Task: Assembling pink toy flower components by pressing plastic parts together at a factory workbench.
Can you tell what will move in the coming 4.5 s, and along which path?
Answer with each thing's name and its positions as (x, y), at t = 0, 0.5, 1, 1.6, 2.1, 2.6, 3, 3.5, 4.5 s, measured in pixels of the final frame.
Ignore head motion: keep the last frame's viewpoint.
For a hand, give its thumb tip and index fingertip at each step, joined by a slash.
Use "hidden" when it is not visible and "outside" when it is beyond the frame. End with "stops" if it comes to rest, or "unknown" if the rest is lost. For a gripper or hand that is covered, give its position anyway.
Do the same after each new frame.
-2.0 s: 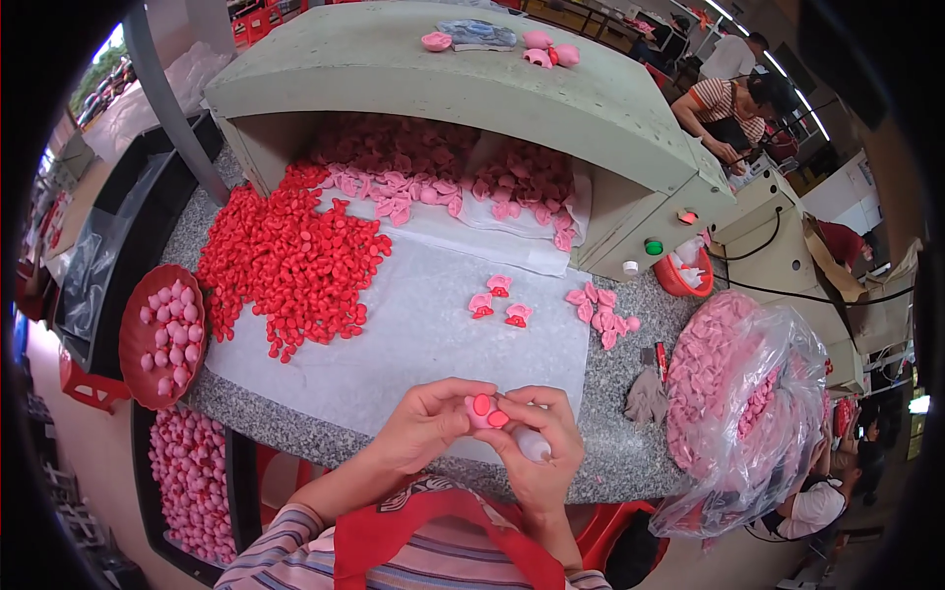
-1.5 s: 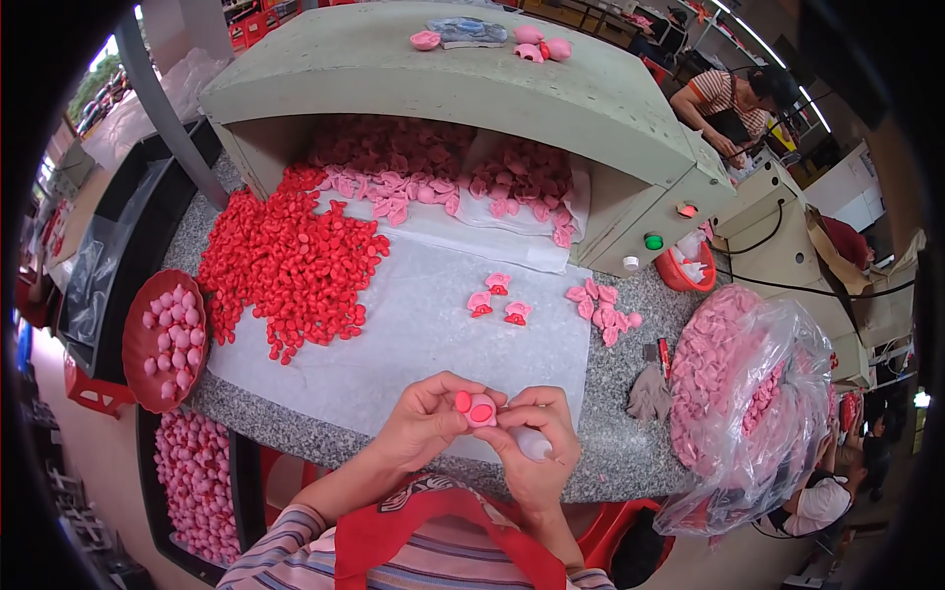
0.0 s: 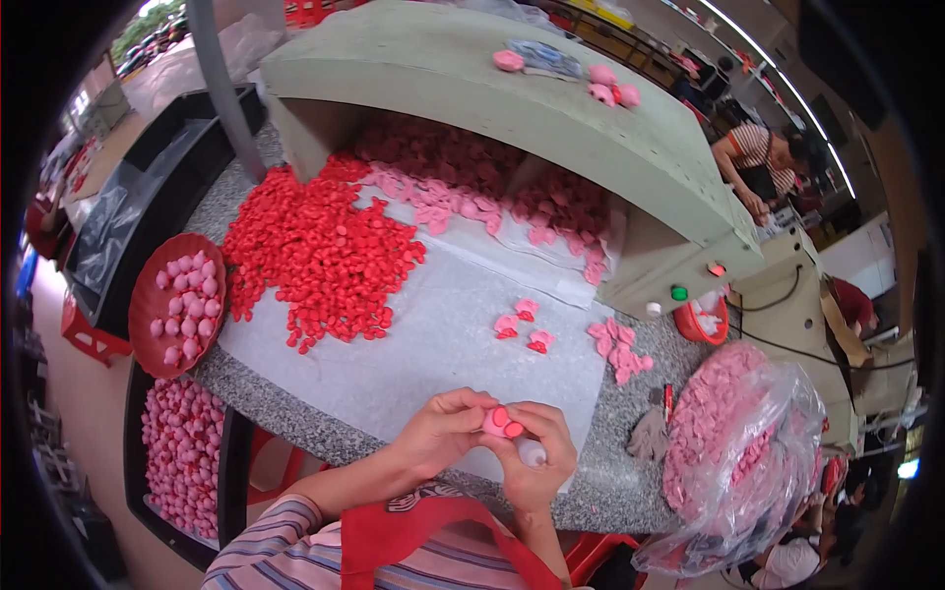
small translucent glue bottle: (532, 453) (497, 413) (534, 438) (547, 432) (560, 426) (575, 495) (551, 496) stops
round pink toy with red feet: (501, 423) (233, 290) hidden hidden hidden hidden hidden hidden hidden
pink toy half with red feet: (506, 326) (506, 326) (518, 328) (506, 390) (489, 391) (513, 413) (510, 419) (511, 421) (512, 428)
left hand: (476, 411)/(490, 401) (232, 287)/(227, 277) (521, 322)/(514, 319) (515, 360)/(521, 367) (474, 379)/(502, 368) (487, 395)/(514, 387) (487, 399)/(513, 396) (486, 402)/(512, 399) (489, 408)/(513, 405)
right hand: (487, 433)/(511, 412) (470, 404)/(492, 367) (500, 428)/(514, 406) (515, 397)/(525, 379) (532, 423)/(561, 391) (563, 488)/(592, 471) (527, 480)/(552, 468) stops

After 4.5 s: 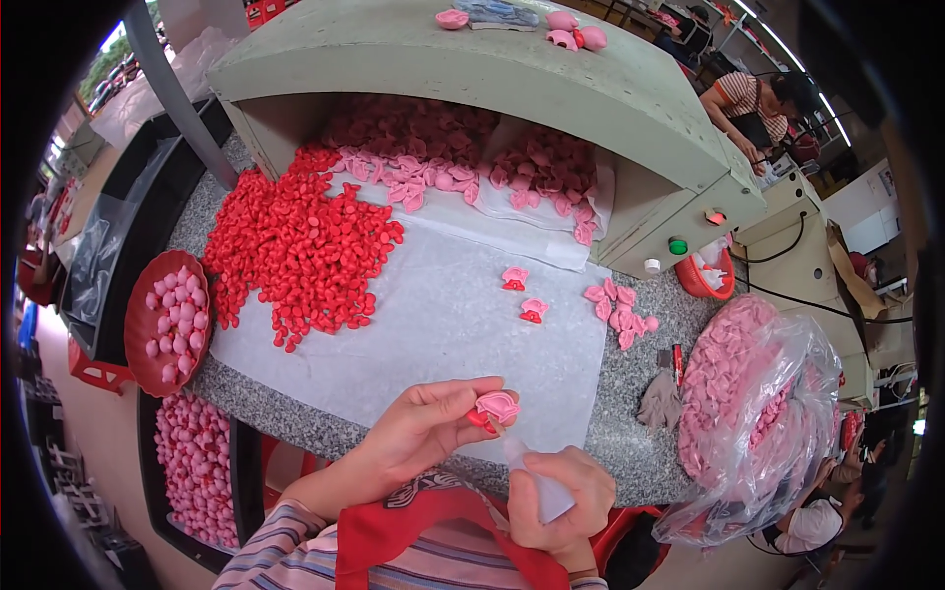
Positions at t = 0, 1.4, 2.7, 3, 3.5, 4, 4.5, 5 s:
small translucent glue bottle: (542, 485) (563, 483) (571, 478) (569, 478) (565, 476) (556, 476) (543, 478) (543, 489)
pink toy half with red feet: (493, 410) (494, 411) (491, 401) (489, 401) (486, 399) stops
left hand: (469, 390)/(499, 383) (458, 392)/(491, 382) (454, 389)/(483, 370) (453, 389)/(481, 368) (447, 386)/(480, 370) (445, 387)/(477, 370) (446, 390)/(470, 366) (449, 386)/(479, 367)
right hand: (515, 466)/(538, 453) (539, 462)/(561, 454) (547, 459)/(570, 449) (547, 457)/(568, 449) (540, 456)/(562, 447) (531, 458)/(554, 446) (518, 456)/(540, 447) (517, 473)/(540, 457)

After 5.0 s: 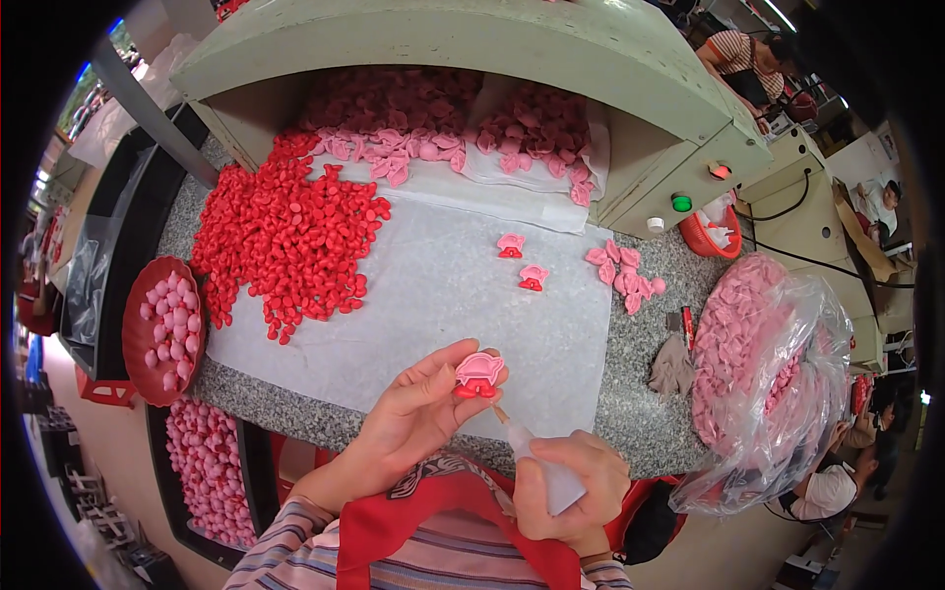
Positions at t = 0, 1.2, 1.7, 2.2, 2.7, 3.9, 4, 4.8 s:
small translucent glue bottle: (551, 473) (548, 478) (544, 476) (578, 451) (638, 310) (573, 427) (570, 430) (566, 447)
pink toy half with red feet: (478, 375) (483, 381) (488, 386) (488, 380) (491, 380) (512, 376) (512, 375) (513, 397)
pink plastic shell piece: (633, 304) (633, 304) (633, 304) (633, 304) hidden (529, 388) (526, 387) (519, 400)
left hand: (444, 366)/(475, 343) (451, 374)/(480, 348) (455, 379)/(485, 353) (454, 372)/(478, 347) (463, 368)/(485, 351) (484, 369)/(504, 350) (486, 371)/(506, 350) (492, 399)/(512, 372)
right hand: (522, 456)/(545, 439) (521, 459)/(542, 445) (518, 457)/(538, 443) (560, 442)/(579, 424) (632, 305)/(645, 303) (524, 405)/(543, 378) (521, 405)/(543, 377) (516, 419)/(534, 393)

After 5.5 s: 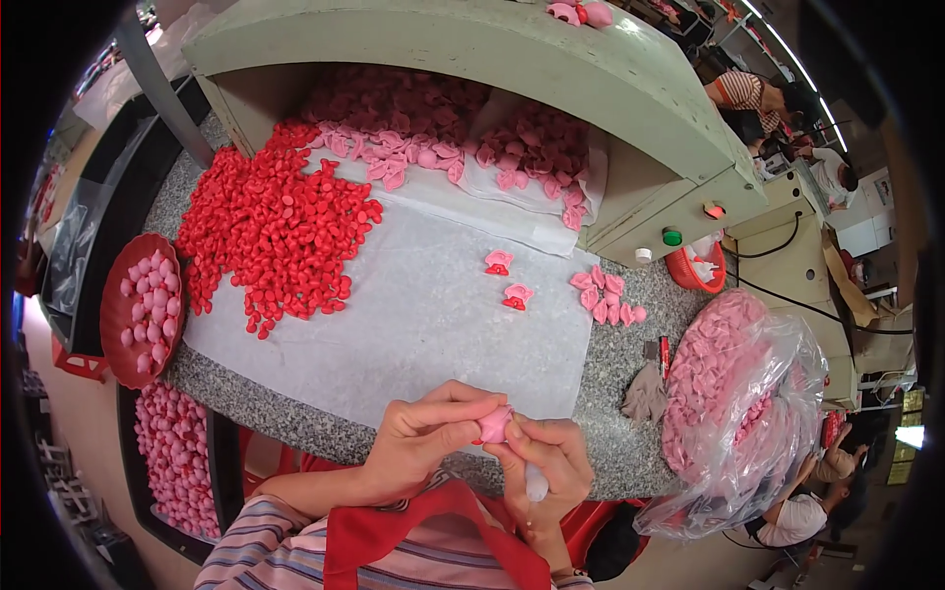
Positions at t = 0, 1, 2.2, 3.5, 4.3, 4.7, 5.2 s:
small translucent glue bottle: (536, 481) (526, 496) (535, 434) (522, 449) (531, 432) (507, 428) (587, 412)
pink toy half with red feet: (492, 425) (489, 427) (474, 434) (474, 401) (474, 442) (454, 439) (537, 378)
pink plastic shell piece: (496, 426) (504, 438) (499, 447) (493, 402) (482, 449) (493, 451) (576, 379)
left hand: (474, 431)/(493, 403) (486, 455)/(499, 413) (469, 468)/(479, 407) (453, 396)/(488, 390) (456, 435)/(497, 406) (438, 421)/(468, 409) (526, 397)/(532, 346)
right hand: (487, 442)/(510, 430) (485, 443)/(506, 437) (476, 453)/(491, 421) (472, 440)/(498, 403) (488, 451)/(468, 417) (470, 446)/(456, 418) (538, 387)/(548, 359)

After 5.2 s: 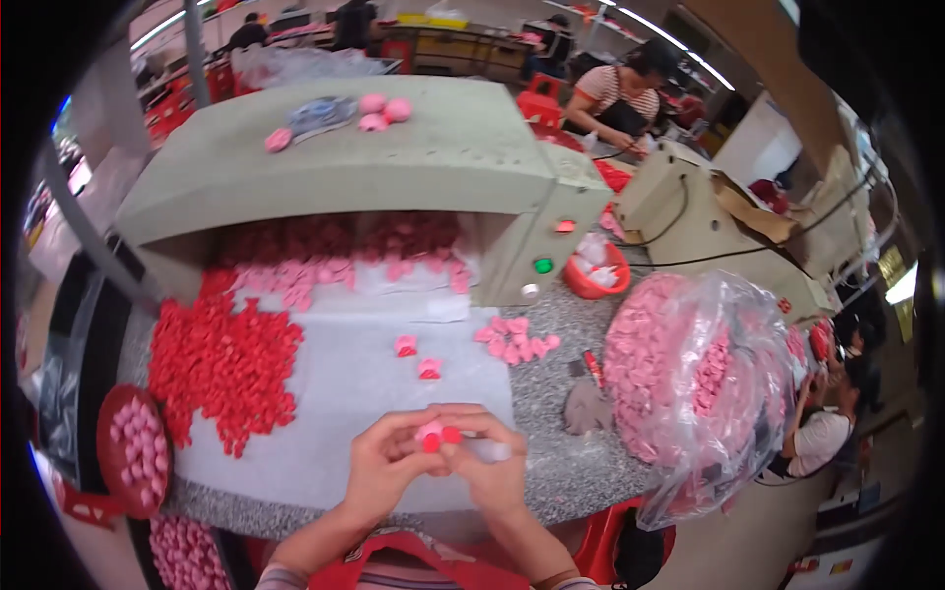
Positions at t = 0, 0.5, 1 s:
small translucent glue bottle: (490, 450) (462, 471) (465, 472)
pink toy half with red feet: (437, 437) (416, 455) (425, 450)
pink plastic shell piece: (433, 429) (413, 447) (418, 443)
left hand: (435, 455)/(426, 413) (425, 467)/(422, 434) (425, 461)/(427, 433)
right hand: (441, 444)/(437, 419) (412, 481)/(439, 412) (412, 470)/(422, 413)

